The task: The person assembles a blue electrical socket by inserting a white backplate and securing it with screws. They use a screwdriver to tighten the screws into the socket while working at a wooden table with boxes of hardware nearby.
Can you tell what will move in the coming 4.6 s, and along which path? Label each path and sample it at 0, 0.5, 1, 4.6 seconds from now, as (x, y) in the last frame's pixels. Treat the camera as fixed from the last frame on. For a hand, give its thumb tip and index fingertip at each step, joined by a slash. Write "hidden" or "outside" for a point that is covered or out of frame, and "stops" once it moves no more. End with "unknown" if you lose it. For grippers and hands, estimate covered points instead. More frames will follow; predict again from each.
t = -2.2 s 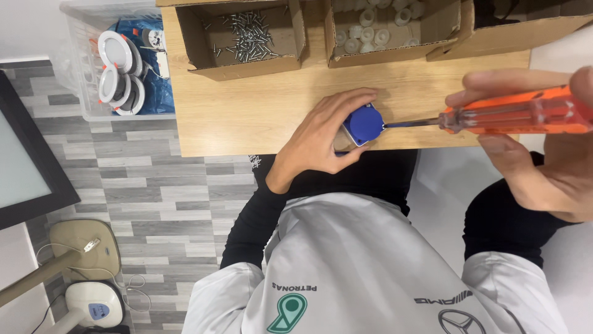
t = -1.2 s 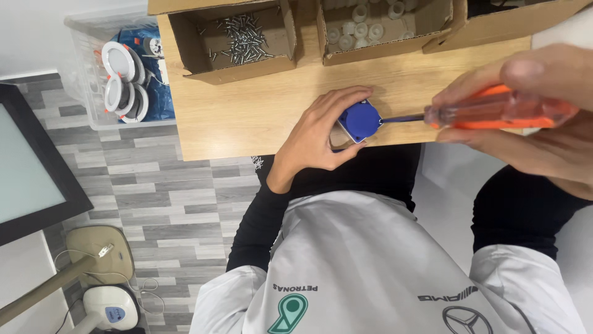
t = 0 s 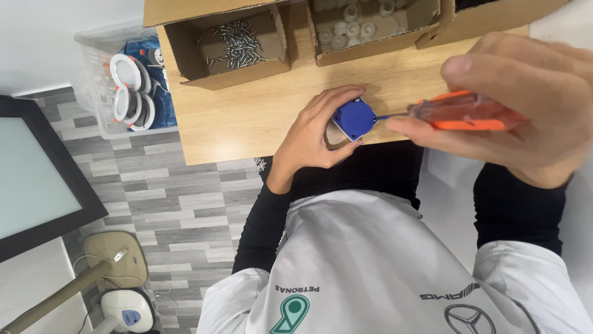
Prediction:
orange-handled screwdriver: (447, 112) (442, 116) (439, 101) (415, 103)
small silver screw: (375, 119) (376, 124) hidden (370, 158)
right hand: (389, 131)/(458, 82) (456, 125)/(449, 72) (368, 129)/(447, 52) (409, 113)/(405, 99)

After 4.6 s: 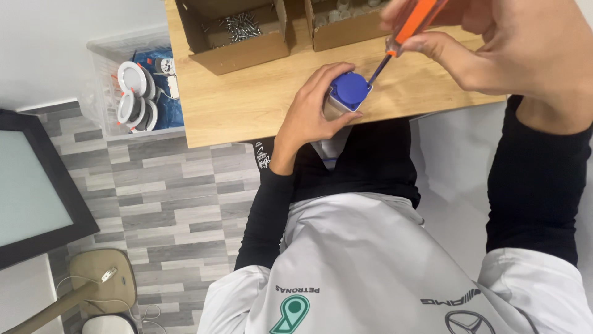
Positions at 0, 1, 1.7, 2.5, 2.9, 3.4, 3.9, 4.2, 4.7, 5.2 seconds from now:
orange-handled screwdriver: (406, 30) outside outside (444, 79) (454, 85) (466, 91) (471, 93) (473, 94) (476, 86) (493, 96)
small silver screw: (369, 86) (367, 69) (338, 61) stops
small silver screw: hidden hidden hidden (301, 74) (313, 86) (326, 98) (323, 104) (323, 104) (335, 107) (353, 122)
left hand: (362, 114)/(354, 67) (368, 107)/(346, 64) (362, 109)/(331, 58) (304, 76)/(298, 60) (312, 84)/(309, 73) (317, 94)/(316, 88) (318, 95)/(311, 84) (315, 97)/(310, 90) (320, 94)/(323, 92) (351, 109)/(349, 104)
right hand: (402, 40)/(397, 26) outside/(432, 1) outside (510, 74)/(498, 62) (536, 80)/(494, 81) (547, 85)/(521, 53) (548, 96)/(496, 92) (565, 111)/(502, 90) (554, 68)/(523, 59) (565, 67)/(516, 69)

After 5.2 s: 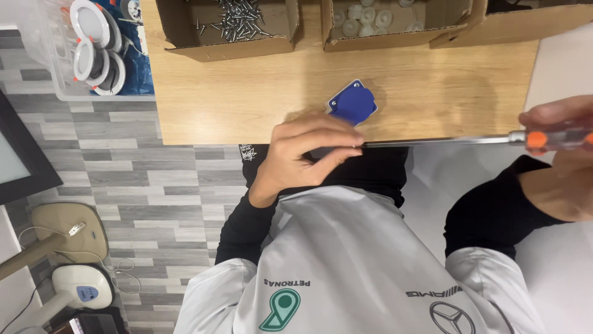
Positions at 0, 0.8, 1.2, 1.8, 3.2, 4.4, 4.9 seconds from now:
orange-handled screwdriver: (510, 138) (503, 87) (489, 78) (461, 118) (462, 103) (467, 109) (461, 106)
small silver screw: (357, 84) (365, 80) stops
small silver screw: (358, 146) (392, 98) (398, 96) (394, 100) (400, 99) (422, 95) (418, 95)
left hand: (361, 148)/(360, 144) (374, 126)/(383, 94) (370, 125)/(383, 93) stops
right hand: outside/(541, 112) (509, 118)/(510, 14) (435, 90)/(479, 56) (476, 120)/(424, 99) (450, 82)/(490, 90) (429, 141)/(460, 74) unknown

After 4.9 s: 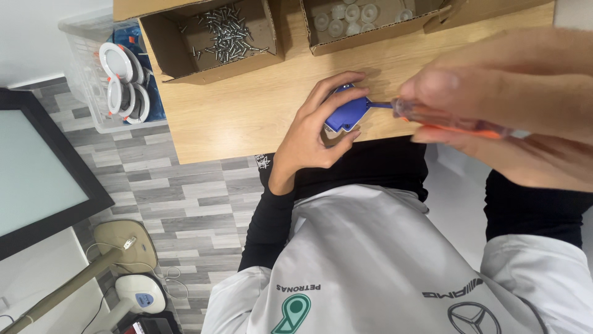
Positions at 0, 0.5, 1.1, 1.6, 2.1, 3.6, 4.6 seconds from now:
blue electrical socket: (347, 110) (346, 111) (347, 112) (346, 110) (347, 112) (334, 118) (334, 118)
orange-handled screwdriver: (429, 103) (425, 100) (429, 103) (469, 76) hidden (450, 48) (474, 80)
small silver screw: (346, 86) (345, 87) (347, 87) (345, 84) (342, 87) (327, 97) (327, 97)
small silver screw: (369, 103) (368, 103) (367, 106) (378, 97) (365, 96) (354, 105) (354, 105)
small silver screw: hidden hidden hidden hidden hidden (285, 51) (282, 87)
left hand: (360, 126)/(366, 92) (352, 125)/(366, 92) (355, 123)/(366, 92) (356, 123)/(365, 90) (371, 130)/(363, 86) (257, 100)/(241, 78) (282, 95)/(278, 89)

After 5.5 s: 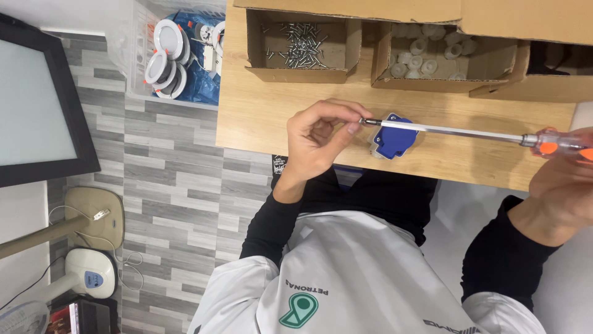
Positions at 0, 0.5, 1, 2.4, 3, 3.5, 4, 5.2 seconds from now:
orange-handled screwdriver: (519, 140) (526, 147) (545, 170) (518, 176) (507, 190) (508, 182) (506, 190) (510, 179)
small silver screw: (362, 122) (370, 129) (412, 146) (416, 153) (422, 149) (417, 152) (428, 147) (434, 145)
left hand: (358, 125)/(356, 120) (369, 136)/(369, 129) (408, 175)/(426, 124) (407, 167)/(421, 132) stops
right hand: outside/(571, 143) outside/(574, 162) outside/(591, 157) (511, 194)/(451, 165) (488, 212)/(535, 217) (500, 213)/(570, 202) (501, 209)/(518, 188) (470, 206)/(530, 167)

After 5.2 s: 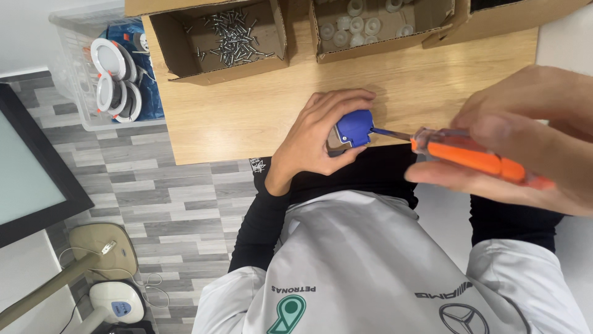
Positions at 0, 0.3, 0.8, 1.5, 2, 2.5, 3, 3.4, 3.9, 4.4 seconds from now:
blue electrical socket: (353, 128) (354, 128) (354, 127) (354, 128) (354, 128) (355, 127) (356, 128) (357, 127) (361, 121) (358, 115)
orange-handled screwdriver: (454, 151) (446, 146) (445, 149) (448, 170) (430, 155) (436, 172) (444, 153) (443, 154) (533, 105) (508, 81)
small silver screw: (372, 130) (372, 130) (373, 130) (376, 130) (381, 129) (375, 129) (387, 132) (389, 134) (378, 120) (376, 118)
left hand: (368, 147)/(372, 107) (367, 145)/(372, 107) (367, 146)/(371, 108) (369, 146)/(372, 107) (369, 145)/(372, 108) (370, 146)/(372, 105) (370, 147)/(373, 107) (373, 147)/(374, 104) (379, 140)/(372, 93) (387, 142)/(362, 85)
right hand: (421, 186)/(470, 137) (475, 156)/(474, 142) (414, 172)/(439, 145) (459, 202)/(419, 163) (382, 171)/(441, 142) (426, 212)/(381, 168) (385, 171)/(420, 137) (460, 149)/(416, 128) (491, 124)/(480, 83) (536, 84)/outside

